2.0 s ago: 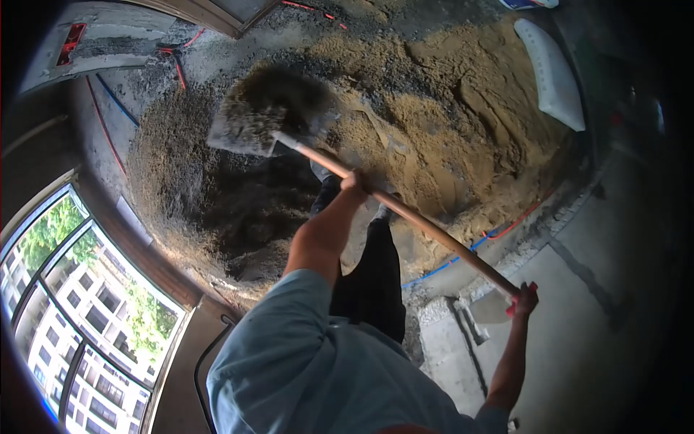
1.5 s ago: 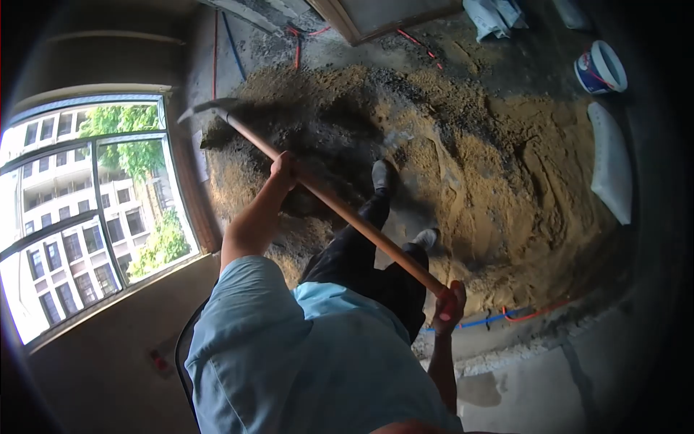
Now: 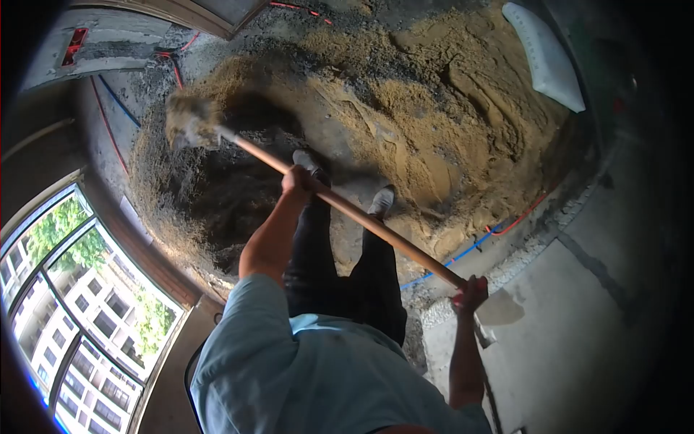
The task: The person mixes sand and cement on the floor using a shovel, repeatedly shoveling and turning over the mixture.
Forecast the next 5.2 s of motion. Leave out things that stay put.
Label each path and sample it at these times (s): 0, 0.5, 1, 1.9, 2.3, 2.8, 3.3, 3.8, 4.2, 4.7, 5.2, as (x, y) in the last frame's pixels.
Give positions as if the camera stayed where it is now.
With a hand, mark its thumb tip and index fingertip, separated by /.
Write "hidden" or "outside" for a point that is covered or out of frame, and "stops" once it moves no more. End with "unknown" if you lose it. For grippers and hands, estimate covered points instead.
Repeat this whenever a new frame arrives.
wooden-handled shovel with red grip: (320, 190) (278, 214) (414, 197) (334, 170) (239, 203) (199, 168) (223, 38) outside outside (273, 2) (151, 37)
left hand: (301, 166)/(302, 170) (263, 193)/(269, 194) (426, 191)/(425, 194) (325, 153)/(331, 153) (202, 173)/(202, 176) (145, 167)/(151, 175) (180, 80)/(183, 81) outside outside (269, 3)/(273, 5) (142, 56)/(145, 57)
right hand: (471, 276)/(470, 283) (462, 283)/(463, 282) (561, 336)/(562, 336) (544, 243)/(543, 248) (437, 254)/(459, 235) (505, 152)/(519, 126) outside unknown

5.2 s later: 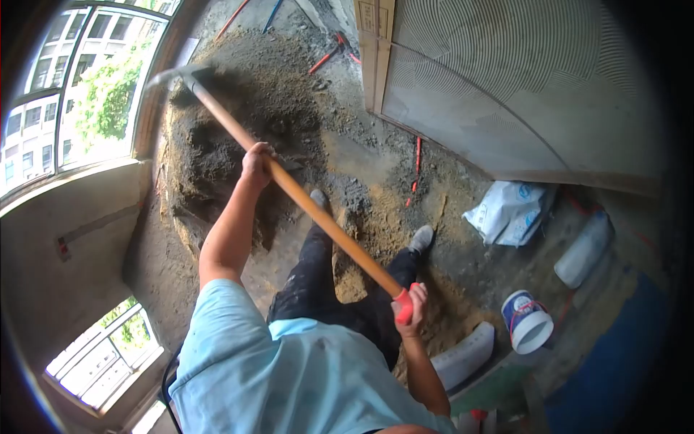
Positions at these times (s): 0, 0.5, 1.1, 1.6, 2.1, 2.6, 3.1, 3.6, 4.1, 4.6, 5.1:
wooden-handled shovel with red grip: (276, 174) (437, 264) (364, 177) (281, 170) (432, 259) (427, 270) (298, 232) (389, 275) (341, 244) (296, 229) (211, 245)
left hand: (268, 141)/(269, 144) (447, 260)/(445, 263) (366, 158)/(366, 160) (269, 133)/(267, 137) (432, 241)/(432, 244) (430, 261)/(431, 264) (289, 212)/(289, 216) (393, 266)/(394, 269) (350, 233)/(352, 235) (298, 214)/(298, 215) (201, 235)/(207, 229)
right hand: (399, 301)/(414, 292) (497, 404)/(497, 403) (457, 310)/(454, 315) (395, 293)/(412, 284) (513, 391)/(514, 394) (534, 387)/(535, 390) (434, 311)/(431, 317) (505, 382)/(507, 381) (434, 373)/(432, 375) (428, 359)/(430, 358) (478, 399)/(502, 386)

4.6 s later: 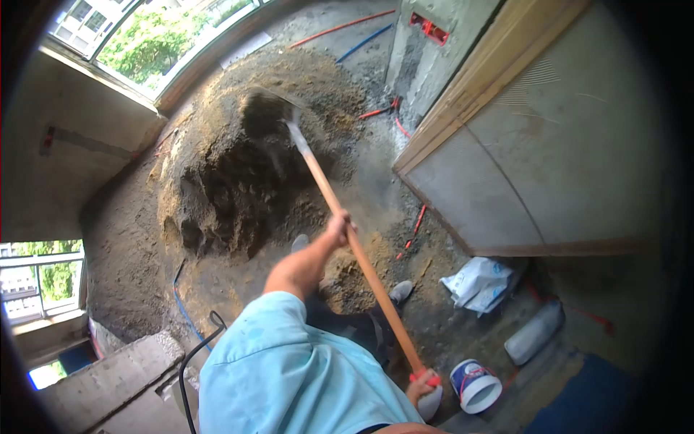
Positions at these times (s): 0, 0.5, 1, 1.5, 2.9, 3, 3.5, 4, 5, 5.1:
wooden-handled shovel with red grip: (346, 228) (384, 174) (446, 266) (312, 196) hidden hidden (60, 200) (55, 208) (107, 217) (109, 208)
left hand: (349, 217)/(348, 218) (394, 161)/(392, 162) (411, 292)/(406, 288) (214, 284)/(214, 284) (219, 378)/(223, 376) (206, 376)/(209, 374) (91, 352)/(91, 350) unknown
right hand: (428, 371)/(428, 372) (500, 375)/(515, 364) (560, 383)/(572, 376) (509, 205)/(537, 221) (21, 260)/(18, 255) (13, 232)/(10, 226) unknown

